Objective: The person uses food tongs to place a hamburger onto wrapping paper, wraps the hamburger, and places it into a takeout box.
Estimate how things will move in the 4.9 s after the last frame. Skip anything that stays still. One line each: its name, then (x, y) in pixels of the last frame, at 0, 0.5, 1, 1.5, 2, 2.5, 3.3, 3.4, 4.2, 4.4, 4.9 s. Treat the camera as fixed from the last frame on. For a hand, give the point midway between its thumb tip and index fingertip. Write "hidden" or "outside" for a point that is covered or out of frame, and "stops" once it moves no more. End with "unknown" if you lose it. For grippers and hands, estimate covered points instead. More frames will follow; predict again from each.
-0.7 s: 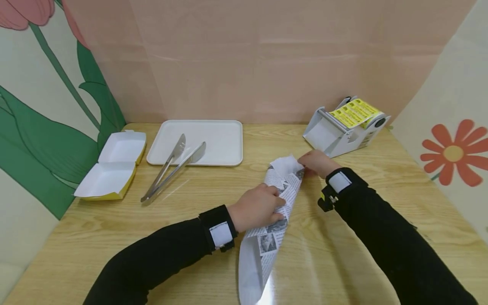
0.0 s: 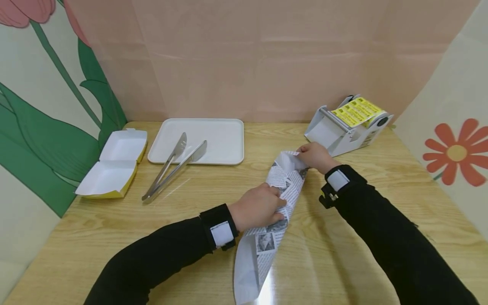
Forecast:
right hand: (310, 157) (305, 149) (306, 148) (303, 158) (299, 157) (307, 154) (301, 154) (300, 154) (290, 152) (292, 153) (295, 165)

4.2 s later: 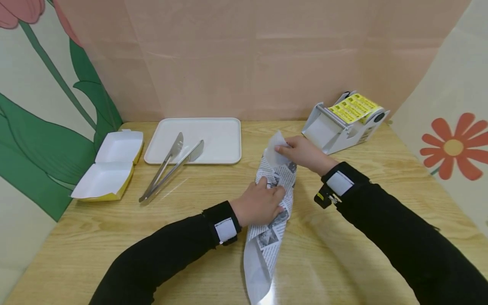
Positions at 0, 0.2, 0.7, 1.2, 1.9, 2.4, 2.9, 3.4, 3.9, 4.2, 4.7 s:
hamburger in newspaper-print wrapping paper: (274, 206) (274, 206) (275, 208) (275, 212) (272, 215) (271, 217) (270, 218) (267, 219) stops
left hand: (295, 201) (294, 201) (293, 202) (294, 201) (285, 202) (289, 200) (278, 214) (268, 189) (268, 185) (267, 187) (265, 189)
right hand: (287, 150) (289, 151) (292, 163) (294, 181) (294, 187) (292, 194) (291, 206) (290, 214) (281, 212) (277, 219) (274, 221)

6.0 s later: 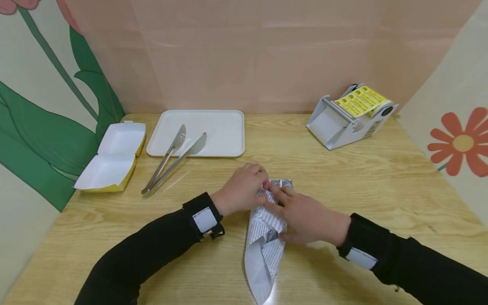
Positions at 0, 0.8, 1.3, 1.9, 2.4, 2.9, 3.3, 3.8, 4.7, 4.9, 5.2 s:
left hand: (277, 191) (283, 199) (283, 200) (282, 202) (282, 202) (283, 202) (282, 202) (279, 197) stops
right hand: (282, 218) (283, 220) (284, 221) (303, 186) (299, 188) (305, 196) (304, 203) (301, 225) (294, 282) (296, 274) (300, 274)

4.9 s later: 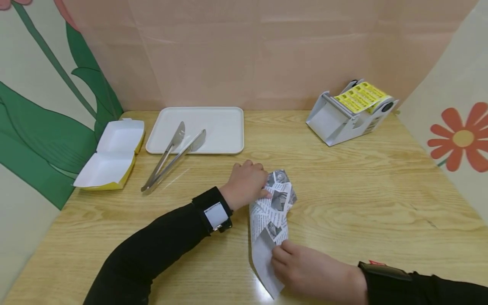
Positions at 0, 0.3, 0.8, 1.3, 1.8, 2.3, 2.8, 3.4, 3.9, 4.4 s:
hamburger in newspaper-print wrapping paper: (271, 210) (271, 210) (270, 209) (271, 210) (272, 210) (271, 208) (276, 203) (275, 199) stops
right hand: (296, 270) (300, 270) (304, 256) (310, 246) (294, 269) (300, 241) (303, 200) (295, 173) (288, 170) (282, 170)

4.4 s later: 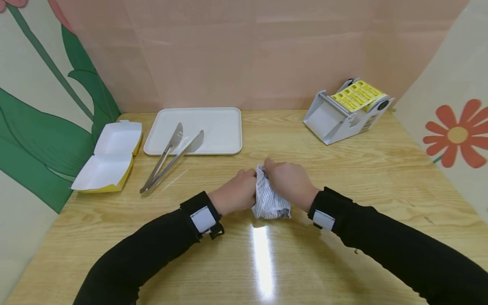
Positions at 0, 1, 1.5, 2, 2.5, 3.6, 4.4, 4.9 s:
left hand: (274, 193) (271, 188) (269, 205) (265, 200) (268, 210) (277, 199) stops
right hand: (281, 170) (281, 175) (281, 177) (279, 176) (278, 177) (282, 176) (285, 174) (303, 203)

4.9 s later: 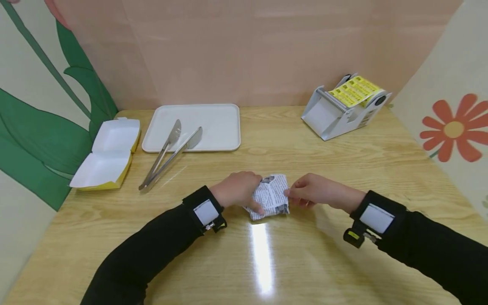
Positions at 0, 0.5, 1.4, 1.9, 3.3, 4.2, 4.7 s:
hamburger in newspaper-print wrapping paper: (270, 196) (270, 196) (269, 200) (272, 205) (263, 205) (258, 208) (257, 208)
left hand: (275, 198) (274, 199) (274, 201) (276, 204) stops
right hand: (301, 198) (299, 199) (279, 184) (279, 196) (287, 218) (282, 219) (279, 221)

